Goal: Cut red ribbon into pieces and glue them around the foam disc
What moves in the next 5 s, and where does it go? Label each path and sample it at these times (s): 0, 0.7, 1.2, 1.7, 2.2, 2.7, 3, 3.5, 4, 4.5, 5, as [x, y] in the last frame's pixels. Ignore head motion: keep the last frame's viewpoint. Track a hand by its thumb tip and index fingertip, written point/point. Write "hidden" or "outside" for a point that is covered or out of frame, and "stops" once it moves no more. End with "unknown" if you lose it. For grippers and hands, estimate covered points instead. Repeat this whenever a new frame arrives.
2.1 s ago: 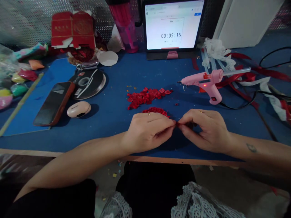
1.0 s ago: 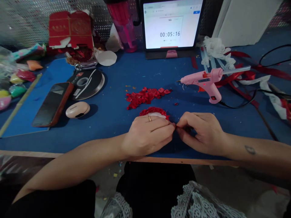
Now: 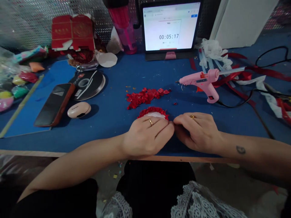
small red ribbon piece: [173, 123] [174, 122] [174, 129] [176, 127] [173, 121] [179, 115] [181, 99] hidden hidden hidden hidden
left hand: [172, 130]/[172, 128] [171, 125]/[170, 125] [171, 136]/[171, 135] [172, 129]/[171, 131] [171, 124]/[170, 125] [171, 121]/[169, 120] [166, 116]/[167, 117] [146, 86]/[147, 82] [169, 102]/[169, 96] [171, 104]/[169, 98] [170, 101]/[168, 99]
right hand: [178, 124]/[175, 128] [177, 123]/[177, 127] [178, 131]/[179, 139] [179, 129]/[178, 131] [178, 122]/[175, 122] [182, 116]/[182, 118] [184, 100]/[185, 104] [182, 103]/[189, 108] [182, 107]/[190, 111] [185, 109]/[192, 113] [186, 112]/[192, 115]

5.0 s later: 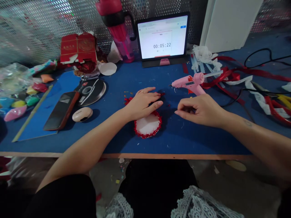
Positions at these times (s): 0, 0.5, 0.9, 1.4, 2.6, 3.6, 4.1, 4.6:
pink hot glue gun: [191, 83] [191, 83] [191, 83] [191, 83] [191, 83] [191, 83] [190, 82] [198, 97]
small red ribbon piece: hidden [172, 100] [176, 103] hidden [174, 115] [172, 112] stops
left hand: [163, 103]/[162, 101] [147, 84]/[169, 100] [152, 90]/[173, 106] [162, 118]/[165, 116] [170, 138]/[168, 126] [171, 146]/[172, 121] stops
right hand: [176, 112]/[183, 115] [177, 105]/[175, 102] [179, 104]/[181, 107] [181, 108]/[182, 111] [180, 114]/[180, 115] [208, 104]/[215, 101] [191, 95]/[200, 96] [202, 108]/[205, 104]

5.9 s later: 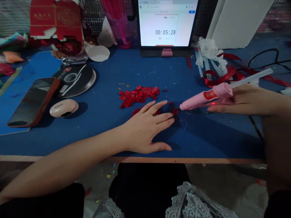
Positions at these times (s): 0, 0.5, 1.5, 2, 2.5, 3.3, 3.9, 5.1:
pink hot glue gun: [211, 97] [212, 99] [209, 89] [205, 78] [204, 82] stops
small red ribbon piece: [175, 111] [175, 111] [175, 111] [175, 111] [175, 111] [175, 118] [173, 126] [174, 125]
left hand: [171, 150]/[175, 121] [171, 151]/[174, 121] [172, 152]/[175, 122] [173, 153]/[175, 121] [172, 152]/[175, 122] [170, 126]/[166, 123] [166, 130]/[169, 131] [167, 130]/[170, 132]
right hand: [211, 111]/[204, 105] [217, 114]/[216, 114] [215, 105]/[235, 94] [194, 90]/[203, 97] [200, 107]/[211, 107] [191, 121]/[185, 123] [190, 132]/[182, 134] [178, 122]/[176, 124]

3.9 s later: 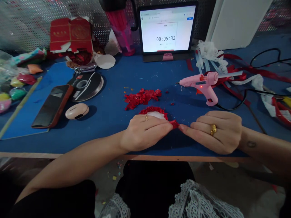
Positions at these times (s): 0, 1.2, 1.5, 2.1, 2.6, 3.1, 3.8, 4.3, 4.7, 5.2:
left hand: [167, 129]/[171, 129] [169, 128]/[171, 130] [168, 128]/[171, 130] [169, 126]/[172, 126] [171, 124]/[171, 128] [173, 124]/[172, 125] [173, 126]/[173, 127] [171, 126]/[172, 128] [173, 128]/[174, 126] [173, 128]/[173, 127]
right hand: [190, 130]/[183, 133] [179, 121]/[178, 123] [179, 121]/[177, 124] [179, 124]/[178, 126] [179, 124]/[178, 128] stops

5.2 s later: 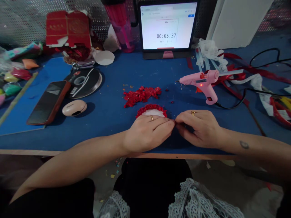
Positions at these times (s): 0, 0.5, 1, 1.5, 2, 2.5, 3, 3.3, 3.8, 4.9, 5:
left hand: [172, 126]/[173, 125] [172, 125]/[171, 127] [173, 126]/[169, 131] [173, 130]/[170, 131] [173, 129]/[169, 130] [174, 128]/[169, 130] [173, 124]/[173, 124] [172, 124]/[172, 124] [172, 126]/[169, 133] [170, 123]/[171, 122] [172, 124]/[173, 122]
right hand: [180, 123]/[178, 127] [179, 124]/[177, 126] [179, 125]/[179, 128] [180, 126]/[181, 133] [180, 126]/[180, 132] [180, 124]/[181, 131] [180, 121]/[179, 125] [180, 123]/[177, 127] [180, 126]/[180, 133] [181, 123]/[180, 129] [181, 123]/[181, 130]

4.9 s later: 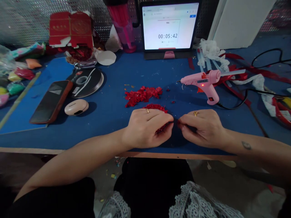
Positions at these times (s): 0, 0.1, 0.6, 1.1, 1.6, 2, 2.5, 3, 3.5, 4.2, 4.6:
small red ribbon piece: hidden hidden hidden hidden hidden hidden hidden [137, 96] [138, 82] [173, 120] [176, 116]
left hand: [171, 123]/[172, 122] [173, 124]/[174, 121] [173, 126]/[173, 128] [172, 128]/[174, 131] [172, 124]/[173, 127] [156, 96]/[156, 97] [139, 85]/[140, 84] [138, 96]/[136, 95] [143, 82]/[136, 82] [172, 124]/[173, 115] [174, 126]/[174, 126]
right hand: [182, 122]/[182, 129] [182, 123]/[183, 130] [183, 124]/[182, 129] [182, 126]/[184, 133] [182, 124]/[181, 127] [185, 117]/[186, 122] [186, 116]/[187, 120] [187, 115]/[188, 119] [186, 114]/[188, 118] [178, 121]/[178, 122] [183, 115]/[182, 117]

